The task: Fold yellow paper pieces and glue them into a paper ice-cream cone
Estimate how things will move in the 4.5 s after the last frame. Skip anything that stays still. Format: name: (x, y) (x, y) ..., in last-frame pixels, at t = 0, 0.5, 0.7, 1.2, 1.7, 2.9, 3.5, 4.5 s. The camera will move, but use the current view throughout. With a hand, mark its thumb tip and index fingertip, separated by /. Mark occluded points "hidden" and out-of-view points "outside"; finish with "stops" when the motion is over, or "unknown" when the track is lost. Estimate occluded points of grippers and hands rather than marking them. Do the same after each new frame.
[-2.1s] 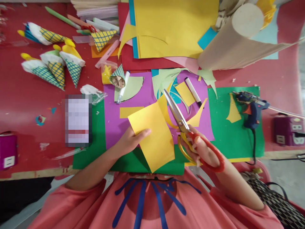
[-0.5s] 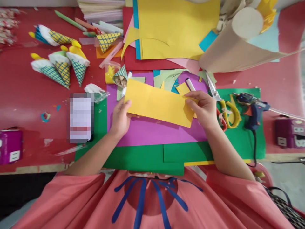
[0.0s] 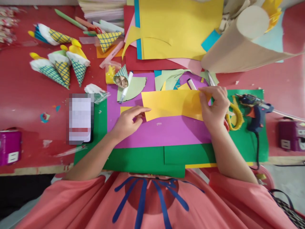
yellow rectangular paper piece: (173, 104) (170, 105) (166, 120) stops
left hand: (141, 116)/(150, 111) (146, 121)/(152, 121) (147, 123)/(152, 124) (152, 122)/(155, 121) (153, 136)/(158, 126) (153, 131)/(158, 117) stops
right hand: (201, 94)/(197, 90) (182, 117)/(174, 114) (171, 126)/(166, 125) (165, 131)/(156, 126) (167, 125)/(162, 123) (166, 123)/(160, 116) stops

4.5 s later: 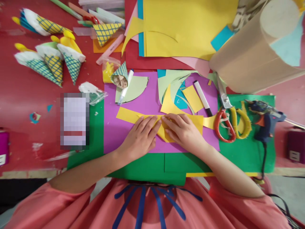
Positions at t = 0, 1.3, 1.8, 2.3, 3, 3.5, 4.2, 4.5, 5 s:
yellow rectangular paper piece: (169, 127) (169, 127) (168, 127) (169, 127) (169, 127) (170, 127) (173, 131) (176, 134) (160, 94)
left hand: (154, 136)/(161, 122) (152, 135)/(156, 125) (137, 133)/(143, 121) (137, 133)/(143, 121) (150, 143)/(153, 131) (148, 146)/(162, 139) (155, 146)/(159, 133) (160, 132)/(162, 121) (151, 117)/(153, 109)
right hand: (168, 128)/(162, 118) (168, 127)/(161, 118) (169, 127)/(162, 119) (169, 127)/(162, 119) (170, 127)/(162, 118) (173, 128)/(161, 119) (179, 118)/(179, 119) (180, 121)/(182, 124) (175, 118)/(177, 98)

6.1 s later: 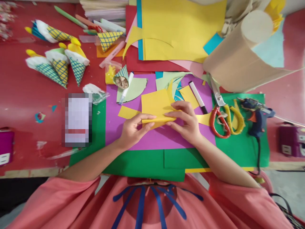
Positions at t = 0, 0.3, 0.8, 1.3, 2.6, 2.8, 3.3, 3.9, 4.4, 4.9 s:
yellow rectangular paper piece: (157, 109) (158, 112) (158, 147) (156, 132) (156, 136) stops
left hand: (153, 124)/(154, 118) (152, 127)/(153, 117) (133, 111)/(151, 115) (155, 122)/(157, 117) (155, 122)/(158, 121) (156, 122)/(159, 121) (153, 119)/(156, 117) (151, 117)/(154, 115) (154, 120)/(156, 116) (154, 121)/(157, 120)
right hand: (166, 123)/(165, 115) (167, 126)/(165, 120) (166, 127)/(162, 124) (163, 123)/(161, 116) (162, 122)/(159, 122) (161, 123)/(159, 122) (163, 121)/(161, 121) (163, 121)/(161, 121) (163, 120)/(162, 121) (162, 123)/(161, 123)

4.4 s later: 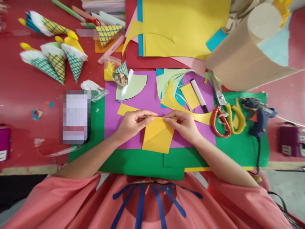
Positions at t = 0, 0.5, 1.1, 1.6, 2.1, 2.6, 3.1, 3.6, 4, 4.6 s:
yellow rectangular paper piece: (158, 134) (156, 136) (156, 134) (156, 136) (155, 136) (155, 135) (158, 136) (157, 144) (155, 140) (151, 129)
left hand: (154, 119)/(156, 115) (155, 119)/(157, 118) (153, 118)/(155, 116) (156, 121)/(157, 121) (155, 120)/(156, 121) (154, 118)/(153, 121) (154, 119)/(152, 123) (157, 126)/(156, 129) (153, 123)/(152, 126) (145, 111)/(143, 116)
right hand: (163, 119)/(162, 119) (162, 122)/(161, 122) (163, 120)/(162, 120) (161, 122)/(160, 123) (163, 121)/(161, 122) (165, 120)/(164, 123) (165, 121)/(164, 124) (161, 128)/(160, 129) (165, 126)/(164, 127) (173, 113)/(171, 113)

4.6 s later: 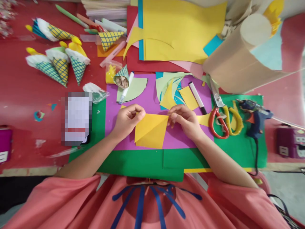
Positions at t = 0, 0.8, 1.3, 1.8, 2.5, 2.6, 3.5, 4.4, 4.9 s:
yellow rectangular paper piece: (151, 130) (152, 135) (152, 135) (153, 135) (153, 136) (153, 136) (152, 137) (151, 126) (151, 126)
left hand: (145, 112)/(143, 117) (147, 115)/(144, 120) (148, 116)/(145, 120) (148, 116)/(145, 120) (149, 116)/(146, 120) (148, 116)/(146, 120) (149, 117)/(146, 120) (161, 128)/(159, 125) (161, 130)/(157, 129)
right hand: (172, 114)/(170, 114) (170, 123)/(166, 122) (170, 124)/(165, 122) (171, 123)/(165, 122) (170, 124)/(165, 123) (170, 124)/(165, 123) (170, 132)/(167, 124) (159, 127)/(161, 129) (159, 128)/(159, 131)

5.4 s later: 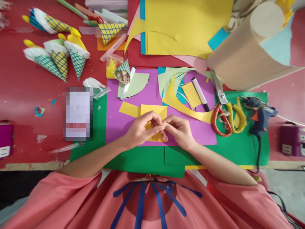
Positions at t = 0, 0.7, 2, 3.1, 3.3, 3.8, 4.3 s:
yellow rectangular paper piece: (153, 123) (153, 123) (153, 125) (160, 118) (159, 122) (154, 130) (155, 119)
left hand: (164, 127)/(159, 126) (165, 127)/(159, 125) (151, 110)/(156, 117) (152, 113)/(154, 109) (148, 105)/(147, 110) (147, 106)/(148, 107) (145, 105)/(144, 109)
right hand: (163, 124)/(162, 126) (163, 119)/(165, 125) (166, 114)/(160, 106) (175, 106)/(176, 108) (169, 114)/(170, 108) (168, 118)/(170, 103) (168, 117)/(164, 115)

